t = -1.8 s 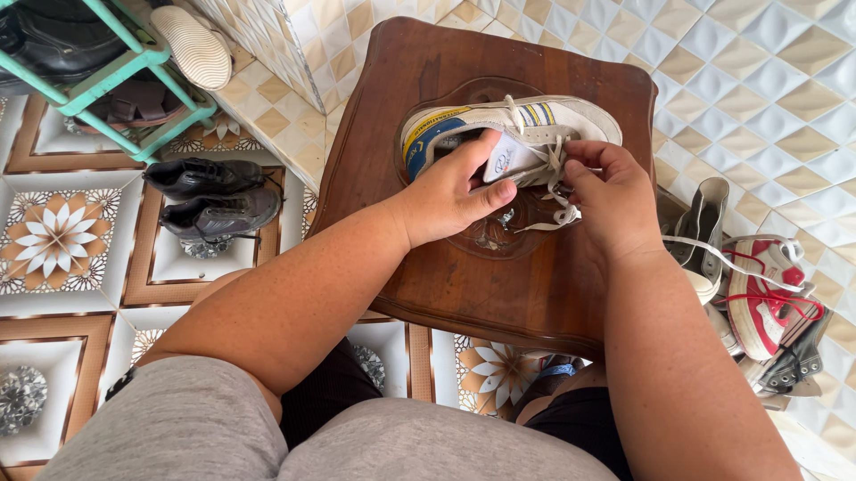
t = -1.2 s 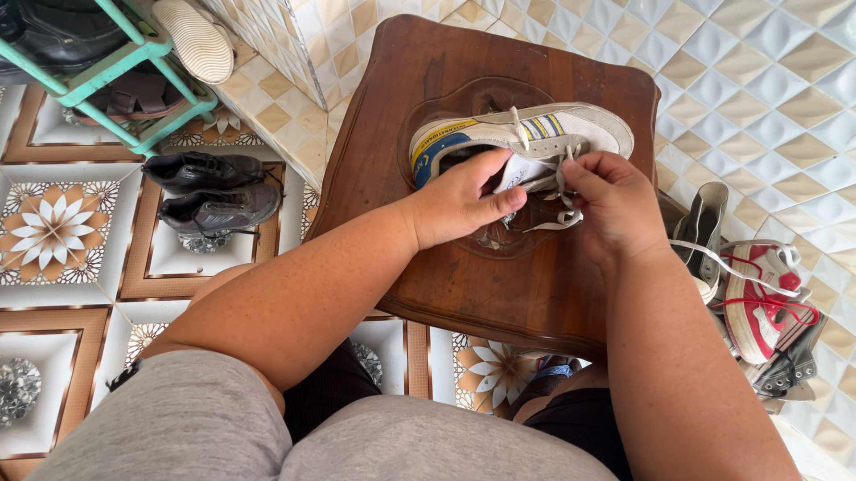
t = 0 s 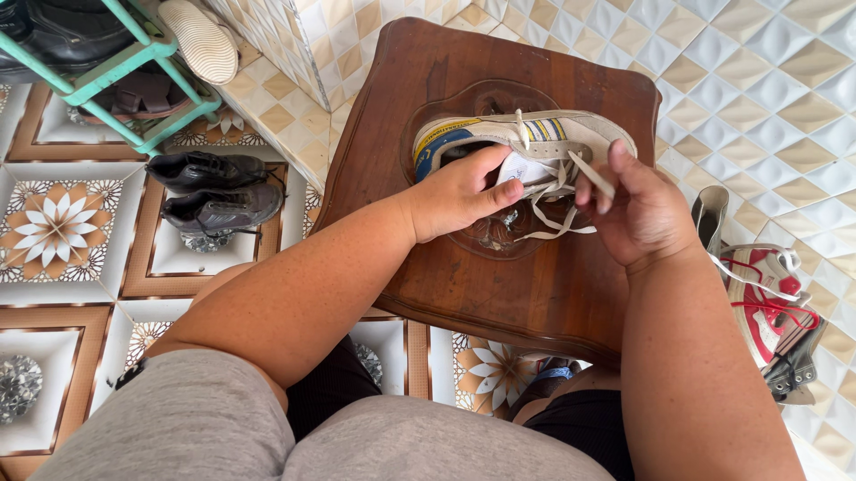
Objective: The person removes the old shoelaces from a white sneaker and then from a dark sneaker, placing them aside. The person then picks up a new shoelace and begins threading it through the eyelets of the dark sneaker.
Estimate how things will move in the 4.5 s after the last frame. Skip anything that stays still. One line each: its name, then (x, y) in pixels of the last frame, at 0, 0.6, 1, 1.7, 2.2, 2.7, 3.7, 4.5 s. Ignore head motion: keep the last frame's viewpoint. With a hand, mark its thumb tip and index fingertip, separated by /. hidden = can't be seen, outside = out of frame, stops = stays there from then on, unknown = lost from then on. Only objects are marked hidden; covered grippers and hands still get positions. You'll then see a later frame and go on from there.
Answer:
off-white shoelace: (562, 190) (570, 193) (571, 190) (556, 196) (607, 179) (562, 182) (570, 204) (552, 202)
left hand: (520, 186)/(532, 160) (526, 202)/(533, 173) (526, 196)/(529, 159) (527, 195)/(534, 163) (521, 188)/(530, 161) (526, 191)/(532, 169) (526, 188)/(531, 166) (534, 210)/(526, 167)
right hand: (625, 138)/(604, 173) (616, 144)/(596, 178) (621, 154)/(615, 156) (571, 159)/(589, 167) (774, 143)/(754, 189) (563, 166)/(599, 158) (590, 180)/(588, 163) (577, 194)/(564, 178)

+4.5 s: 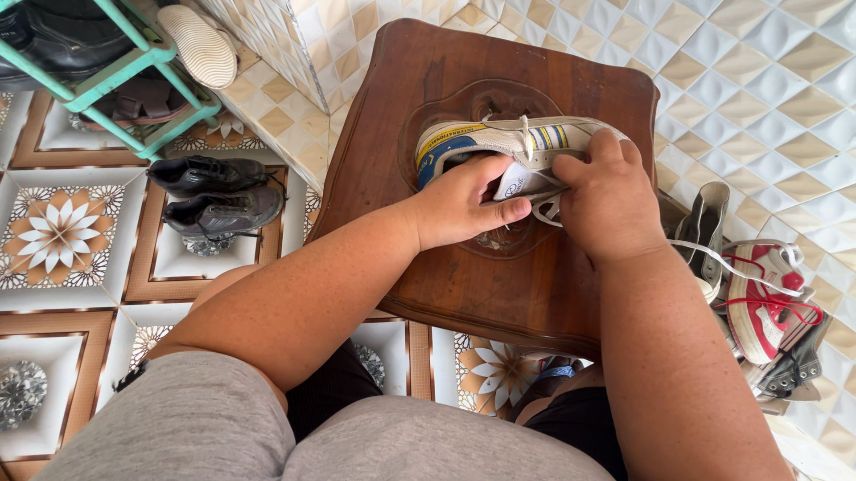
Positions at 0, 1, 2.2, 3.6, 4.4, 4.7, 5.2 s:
off-white shoelace: (548, 200) (573, 206) (576, 206) (557, 185) (547, 184) (544, 184) (539, 187)
left hand: (530, 209)/(522, 166) (522, 200)/(529, 163) (535, 211)/(521, 150) (510, 187)/(499, 138) (511, 197)/(499, 148) stops
right hand: (573, 192)/(560, 177) (588, 201)/(591, 191) (604, 148)/(613, 151) (646, 171)/(673, 136) (551, 181)/(560, 170) (552, 172)/(556, 177) (555, 189)/(563, 187)

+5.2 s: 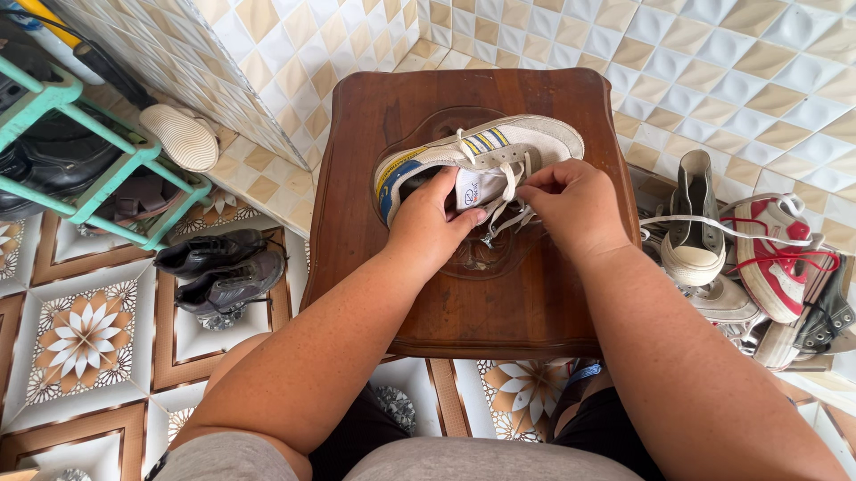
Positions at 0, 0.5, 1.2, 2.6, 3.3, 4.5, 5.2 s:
off-white shoelace: (507, 195) (509, 198) (533, 181) (523, 196) (531, 192) (546, 164) (519, 190)
right hand: (522, 194)/(530, 190) (514, 181)/(519, 178) (629, 128)/(663, 109) (540, 178)/(524, 174) (611, 136)/(612, 142) (491, 215)/(502, 178) (485, 294)/(519, 279)

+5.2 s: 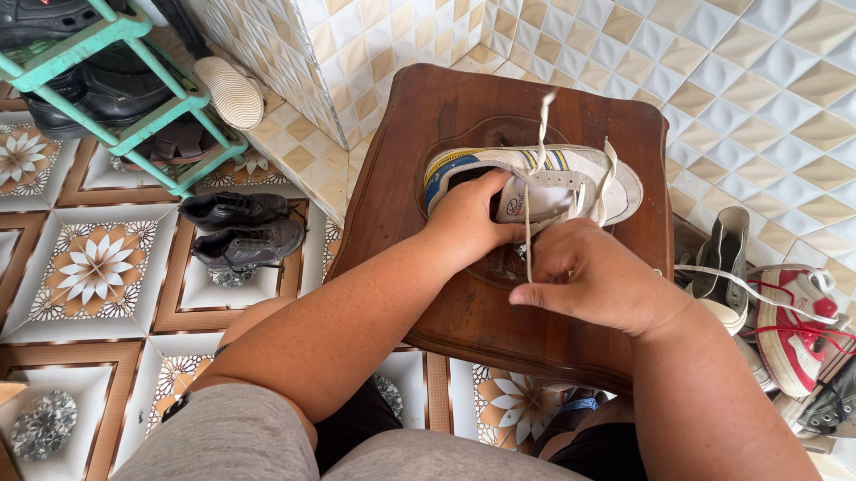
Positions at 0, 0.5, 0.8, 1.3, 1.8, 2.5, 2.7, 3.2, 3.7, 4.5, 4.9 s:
off-white shoelace: (568, 207) (567, 220) (522, 230) (526, 231) (575, 226) (566, 244) (560, 242) (572, 241) (577, 241) (567, 237) (571, 226)
right hand: (514, 303)/(550, 295) (512, 314)/(533, 311) (516, 216)/(521, 210) (525, 265)/(536, 269) (521, 305)/(514, 307) (587, 203)/(590, 202) (573, 201)/(588, 206) (583, 215)/(583, 213) (620, 181)/(617, 201) (598, 196)/(603, 195) (665, 177)/(686, 164)

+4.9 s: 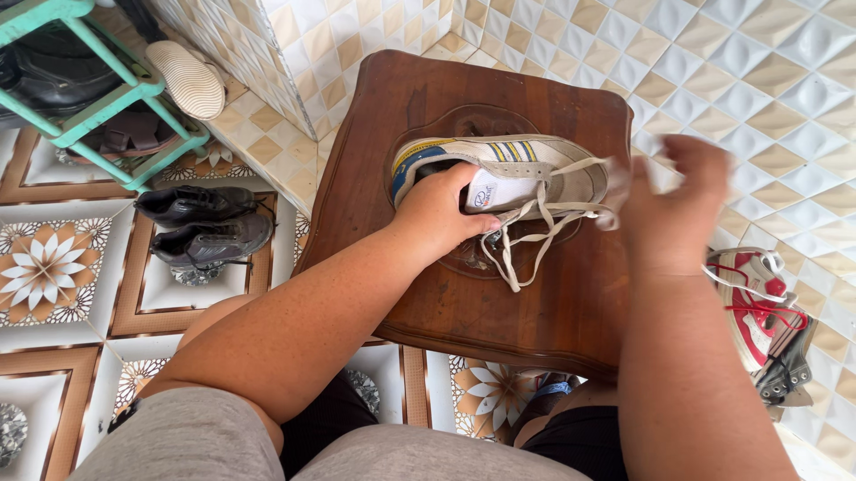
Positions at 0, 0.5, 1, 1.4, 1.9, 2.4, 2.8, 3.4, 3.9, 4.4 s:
white sneaker with blue and yellow stripes: (500, 172) (502, 173) (502, 172) (502, 173) (502, 172) (505, 173) (506, 172) (483, 172) (481, 171) (510, 168)
off-white shoelace: (546, 216) (549, 214) (521, 224) (557, 216) (530, 219) (573, 217) (564, 227) (531, 232) (524, 228) (476, 165)
left hand: (496, 226)/(479, 170) (498, 228)/(481, 172) (495, 228)/(480, 174) (497, 229)/(482, 177) (497, 229)/(479, 175) (498, 229)/(486, 179) (494, 228)/(484, 183) (491, 195)/(477, 174) (485, 209)/(481, 210) (410, 141)/(415, 142)
right hand: (635, 166)/(656, 152) (674, 164)/(675, 163) (569, 187)/(573, 161) (705, 160)/(714, 163) (570, 198)/(561, 149) (736, 141)/(727, 152) (716, 142)/(715, 149) (531, 208)/(551, 165) (537, 201)/(559, 157) (572, 187)/(590, 153)

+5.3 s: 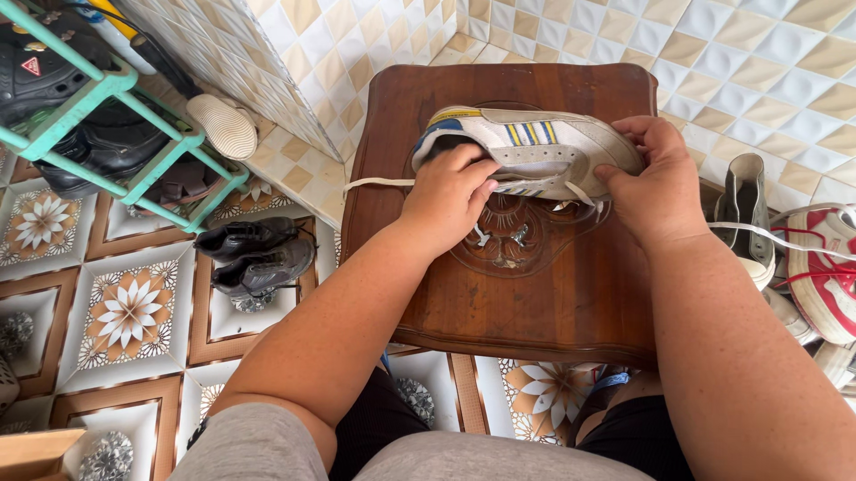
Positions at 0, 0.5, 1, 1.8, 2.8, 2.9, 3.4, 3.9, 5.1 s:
white sneaker with blue and yellow stripes: (527, 152) (523, 152) (530, 151) (527, 145) (533, 142) (534, 143) (540, 130) (540, 130) (558, 110)
off-white shoelace: (522, 186) (516, 189) (436, 130) (509, 184) (367, 119) (409, 105) (528, 193) (579, 208) (490, 172)
left hand: (493, 181)/(498, 169) (495, 192)/(493, 190) (301, 100)/(302, 95) (484, 181)/(487, 157) (350, 99)/(356, 96) (392, 97)/(400, 91) (475, 138)/(491, 146) (464, 224)/(467, 216) (465, 158)/(470, 150)
right hand: (597, 172)/(616, 132) (590, 173)/(607, 132) (601, 166)/(613, 127) (599, 168)/(613, 125) (609, 159)/(622, 119) (606, 160)/(621, 129) (530, 240)/(521, 248) outside (520, 126)/(520, 120)

